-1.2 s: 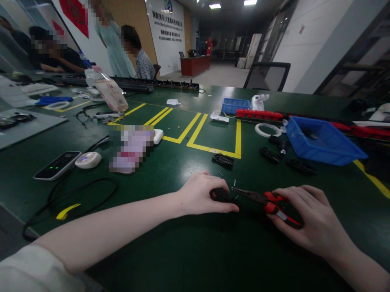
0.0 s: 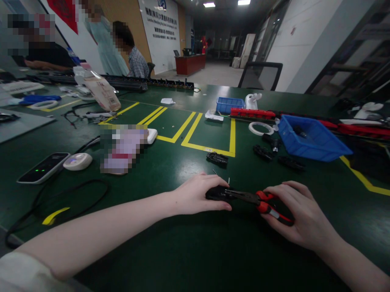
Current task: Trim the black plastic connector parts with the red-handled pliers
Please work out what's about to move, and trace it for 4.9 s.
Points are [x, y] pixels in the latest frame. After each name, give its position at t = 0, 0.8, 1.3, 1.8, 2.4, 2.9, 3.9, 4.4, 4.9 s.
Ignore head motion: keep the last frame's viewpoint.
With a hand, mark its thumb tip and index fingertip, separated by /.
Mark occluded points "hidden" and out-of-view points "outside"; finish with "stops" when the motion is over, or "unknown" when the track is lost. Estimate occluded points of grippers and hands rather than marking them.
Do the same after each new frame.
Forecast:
black plastic connector: [218, 194] [218, 197] [218, 195] [217, 192] [217, 192] [216, 192] [220, 179] [218, 192] [219, 199]
left hand: [231, 212]/[232, 192] [231, 214]/[229, 197] [230, 212]/[237, 194] [231, 207]/[234, 192] [229, 204]/[239, 185] [229, 206]/[238, 183] [228, 193]/[226, 164] [231, 223]/[234, 172] [230, 228]/[237, 187]
right hand: [266, 211]/[263, 193] [265, 213]/[262, 195] [266, 211]/[261, 196] [266, 208]/[263, 192] [266, 208]/[262, 193] [266, 213]/[265, 194] [269, 207]/[265, 192] [261, 219]/[258, 199] [263, 218]/[259, 199]

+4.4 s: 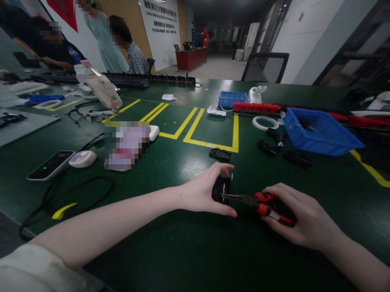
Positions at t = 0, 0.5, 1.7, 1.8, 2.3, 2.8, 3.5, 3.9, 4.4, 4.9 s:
left hand: [235, 219]/[237, 168] [233, 223]/[240, 183] [235, 213]/[237, 174] [235, 215]/[238, 174] [236, 227]/[240, 184] [236, 218]/[241, 173] [236, 231]/[240, 184] [236, 220]/[240, 177] stops

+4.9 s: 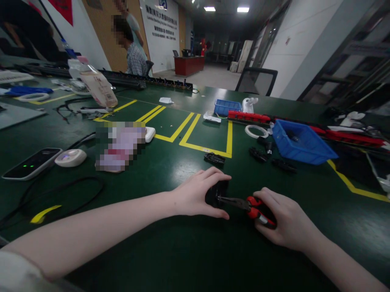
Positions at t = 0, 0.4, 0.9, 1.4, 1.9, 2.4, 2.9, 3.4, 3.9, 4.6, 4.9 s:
red-handled pliers: [250, 208] [252, 204] [252, 202] stops
black plastic connector: [216, 194] [214, 186] stops
left hand: [228, 221]/[234, 179] [229, 213]/[229, 169] [227, 203]/[219, 181] [226, 199]/[226, 179] [227, 199]/[227, 182] [223, 195]/[227, 178] [225, 198]/[226, 184] [223, 196]/[225, 178] [225, 198]/[226, 187] [223, 196]/[226, 177] [224, 198]/[226, 181]
right hand: [259, 217]/[251, 200] [259, 214]/[253, 198] [258, 212]/[255, 196] [258, 209]/[255, 194] [258, 210]/[255, 195] [258, 209]/[256, 194] [257, 212]/[255, 195] stops

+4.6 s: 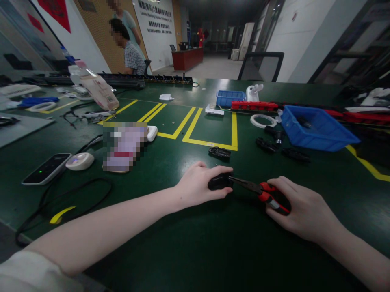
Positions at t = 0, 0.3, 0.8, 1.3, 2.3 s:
left hand: [230, 191]/[233, 171] [232, 192]/[233, 175] [231, 199]/[239, 185] [232, 193]/[233, 171] [231, 193]/[235, 175]

